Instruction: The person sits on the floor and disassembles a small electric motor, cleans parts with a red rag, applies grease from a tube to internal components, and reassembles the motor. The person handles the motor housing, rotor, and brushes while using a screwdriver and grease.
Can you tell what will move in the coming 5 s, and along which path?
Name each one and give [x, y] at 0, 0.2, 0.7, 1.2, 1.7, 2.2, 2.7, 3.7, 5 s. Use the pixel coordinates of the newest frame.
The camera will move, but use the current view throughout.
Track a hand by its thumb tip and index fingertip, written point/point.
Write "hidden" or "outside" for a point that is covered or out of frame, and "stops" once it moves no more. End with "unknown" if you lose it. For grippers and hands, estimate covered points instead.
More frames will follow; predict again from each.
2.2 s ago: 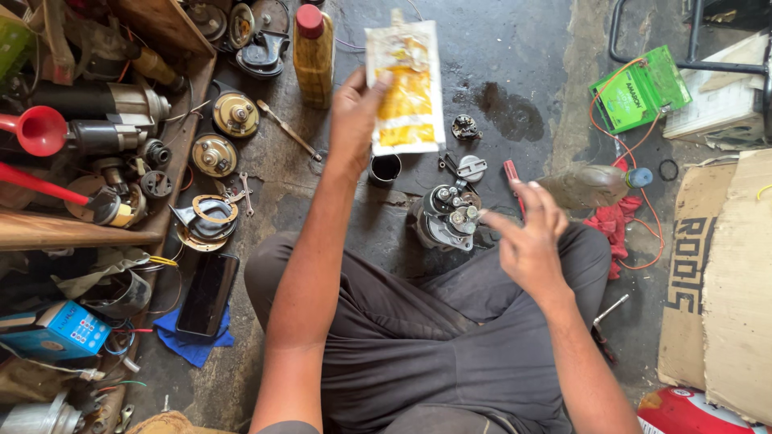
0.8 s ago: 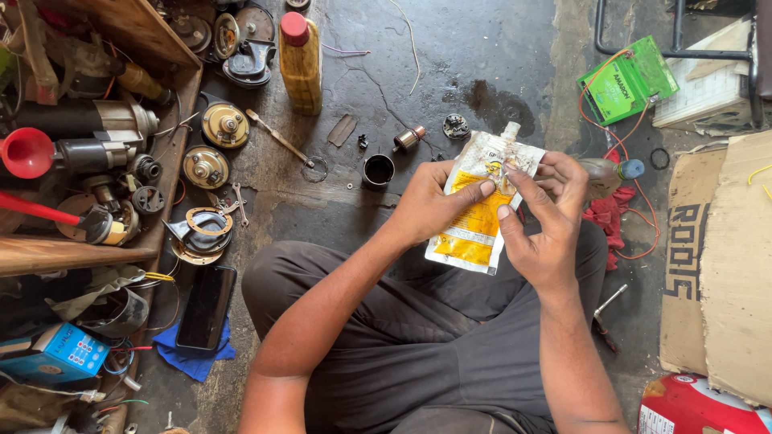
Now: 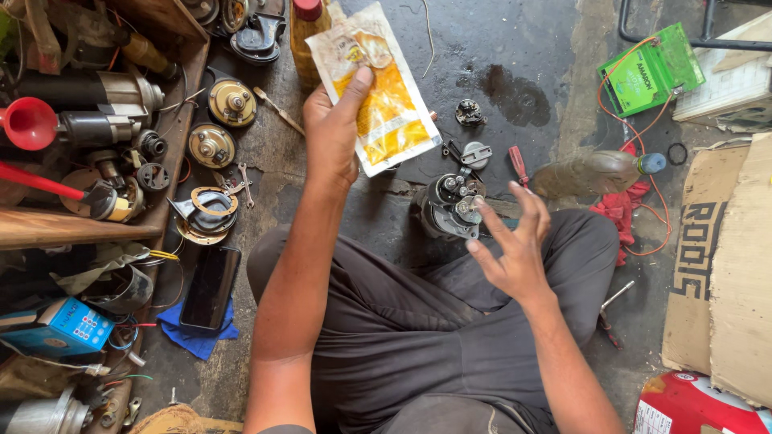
yellow and white grease pouch: [373, 90] [374, 91] [381, 96] [381, 95] [278, 91] [335, 182] [340, 171] [534, 193] [528, 212]
left hand: [367, 73]/[373, 67] [365, 75]/[371, 67] [374, 78]/[379, 70] [373, 78]/[379, 69] [275, 78]/[281, 66] [331, 166]/[327, 164] [335, 142]/[327, 139] [520, 221]/[521, 203] [525, 225]/[524, 213]
right hand: [471, 242]/[479, 205] [458, 244]/[465, 208] [462, 240]/[466, 213] [467, 235]/[473, 207] [518, 206]/[552, 172] [479, 197]/[504, 147] [476, 195]/[498, 149] [531, 231]/[609, 163] [536, 227]/[586, 165]

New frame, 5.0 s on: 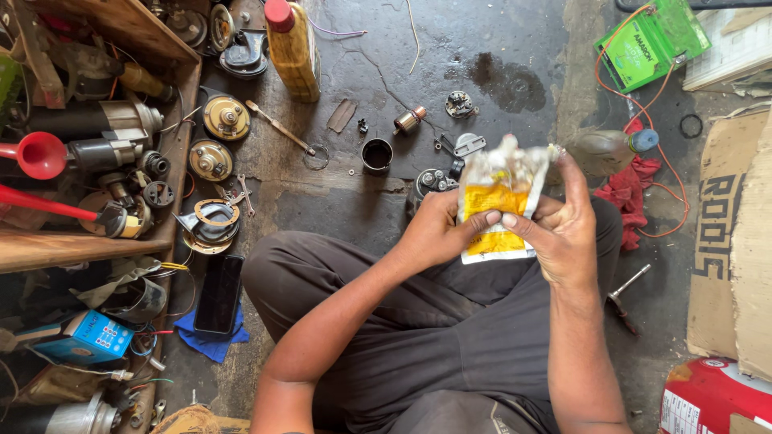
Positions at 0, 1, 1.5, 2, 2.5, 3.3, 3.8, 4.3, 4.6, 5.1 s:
yellow and white grease pouch: [501, 203] [495, 211] [490, 210] [487, 214] [478, 210] [475, 209] [305, 142] [313, 185] [308, 189] [308, 189]
beige cup-shaped ring gear: [469, 181] [469, 181] [469, 181] [469, 181] [469, 181] [469, 181] [469, 181] [469, 181] [469, 180] [497, 189]
left hand: [496, 216]/[497, 203] [493, 216]/[495, 201] [489, 210]/[489, 195] [488, 206]/[493, 195] [482, 199]/[491, 192] [481, 199]/[489, 190] [308, 137]/[304, 122] [315, 149]/[296, 137] [349, 134]/[361, 102] [479, 280]/[481, 263]
right hand: [508, 217]/[557, 150] [507, 215]/[561, 148] [508, 210]/[576, 146] [503, 210]/[567, 146] [493, 209]/[511, 174] [495, 223]/[498, 186] [481, 190]/[498, 147] [466, 185]/[483, 140] [470, 188]/[483, 140] [501, 205]/[540, 142]

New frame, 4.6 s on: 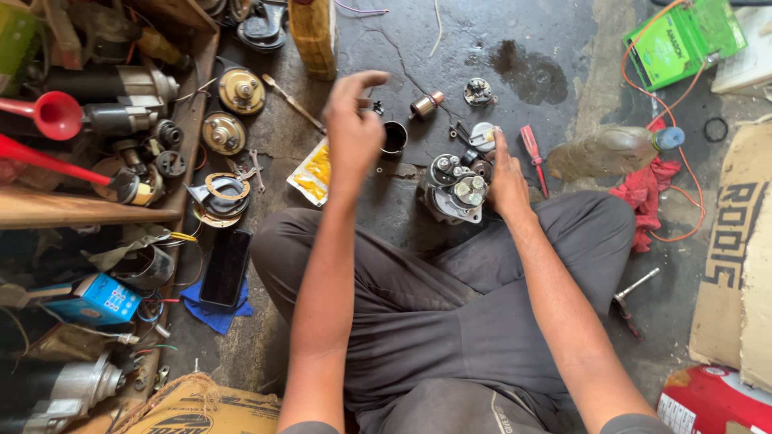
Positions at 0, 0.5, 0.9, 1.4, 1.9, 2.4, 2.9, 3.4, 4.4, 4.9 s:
beige cup-shaped ring gear: [482, 170] [511, 179] [565, 193] [515, 146] [486, 153] [479, 154] [490, 167] [488, 165] [479, 162] [467, 171]
left hand: [367, 112]/[382, 79] [486, 271]/[489, 254] [522, 241]/[498, 212] [508, 186]/[536, 107] [484, 193]/[506, 118] [482, 190]/[499, 120] [485, 202]/[510, 133] [484, 193]/[501, 132] [486, 190]/[485, 121] [453, 127]/[481, 189]
right hand: [483, 178]/[501, 129] [516, 195]/[561, 133] [604, 208]/[575, 138] [551, 208]/[583, 134] [490, 222]/[506, 146] [487, 208]/[503, 151] [503, 211]/[522, 176] [487, 214]/[509, 156] [676, 183]/[573, 158] [536, 238]/[502, 170]

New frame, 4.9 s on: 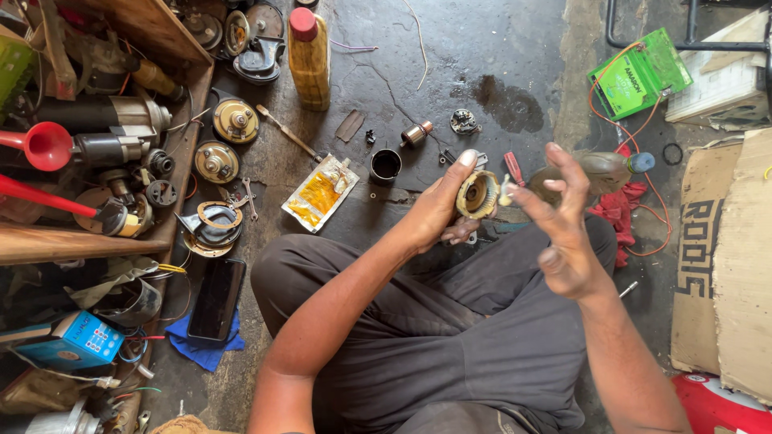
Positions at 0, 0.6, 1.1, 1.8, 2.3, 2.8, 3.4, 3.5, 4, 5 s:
beige cup-shaped ring gear: [478, 194] [473, 195] [483, 208] [483, 199] [488, 198] [478, 203] [488, 197] [492, 195] [489, 199] [503, 206]
left hand: [462, 154]/[488, 211] [460, 155]/[474, 211] [478, 172]/[478, 223] [478, 174]/[483, 201] [484, 181]/[494, 187] [473, 172]/[484, 203] [486, 189]/[504, 179] [490, 193]/[506, 173] [476, 175]/[517, 180] [479, 205]/[518, 175]
right hand: [551, 254]/[511, 192] [488, 252]/[485, 195] [482, 253]/[493, 224] [541, 222]/[502, 209] [503, 236]/[505, 210] [488, 241]/[496, 193] [495, 251]/[497, 199] [503, 251]/[499, 199] [592, 240]/[535, 205] [547, 258]/[533, 199]

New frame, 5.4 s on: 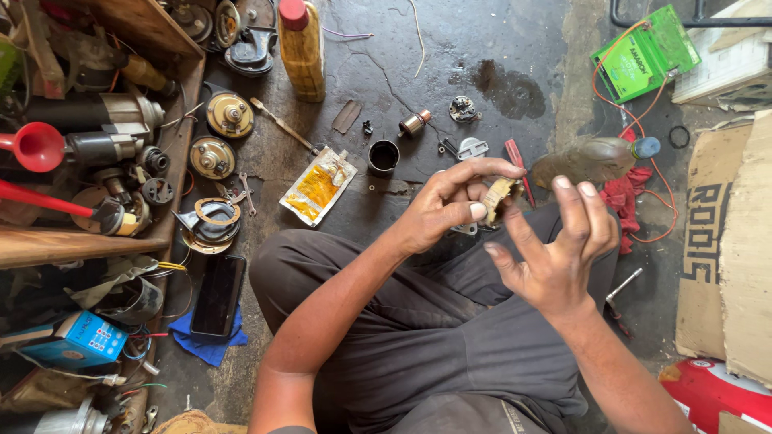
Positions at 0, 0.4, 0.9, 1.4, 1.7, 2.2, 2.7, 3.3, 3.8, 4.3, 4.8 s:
beige cup-shaped ring gear: [501, 200] [507, 205] [508, 201] [481, 200] [483, 209] [513, 203] [499, 197] [500, 201] [494, 202] [504, 199] [496, 190]
left hand: [480, 212]/[512, 171] [486, 213]/[520, 177] [491, 213]/[519, 173] [468, 158]/[502, 213] [479, 170]/[498, 219] [501, 213]/[521, 174] [482, 193]/[513, 168] [486, 189]/[517, 171] [491, 183]/[511, 187] [489, 185]/[520, 172] [480, 176]/[506, 159]
right hand: [487, 244]/[507, 204] [517, 255]/[533, 220] [550, 263]/[519, 222] [534, 253]/[528, 201] [497, 259]/[502, 201] [589, 220]/[529, 197] [522, 268]/[502, 216] [493, 256]/[507, 218] [490, 267]/[505, 219] [522, 259]/[523, 214] [544, 248]/[540, 212]

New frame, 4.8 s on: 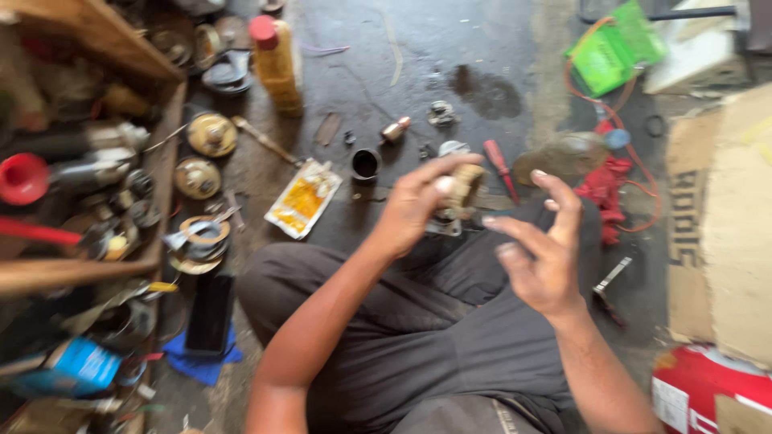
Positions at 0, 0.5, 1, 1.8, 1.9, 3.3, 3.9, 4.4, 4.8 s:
beige cup-shaped ring gear: [463, 190] [448, 166] [381, 131] [431, 170] [450, 199] [438, 207] stops
left hand: [446, 178]/[471, 160] [430, 164]/[449, 136] [353, 131]/[378, 95] [427, 191]/[415, 132] [454, 217]/[450, 152] [344, 115]/[351, 110] [365, 118]/[371, 113] [423, 147]/[423, 150] [422, 143]/[430, 150]
right hand: [510, 244]/[506, 209] [605, 203]/[616, 205] [588, 203]/[596, 215] [598, 214]/[618, 211] [607, 212]/[628, 201] [437, 224]/[436, 197] [430, 225]/[433, 197] stops

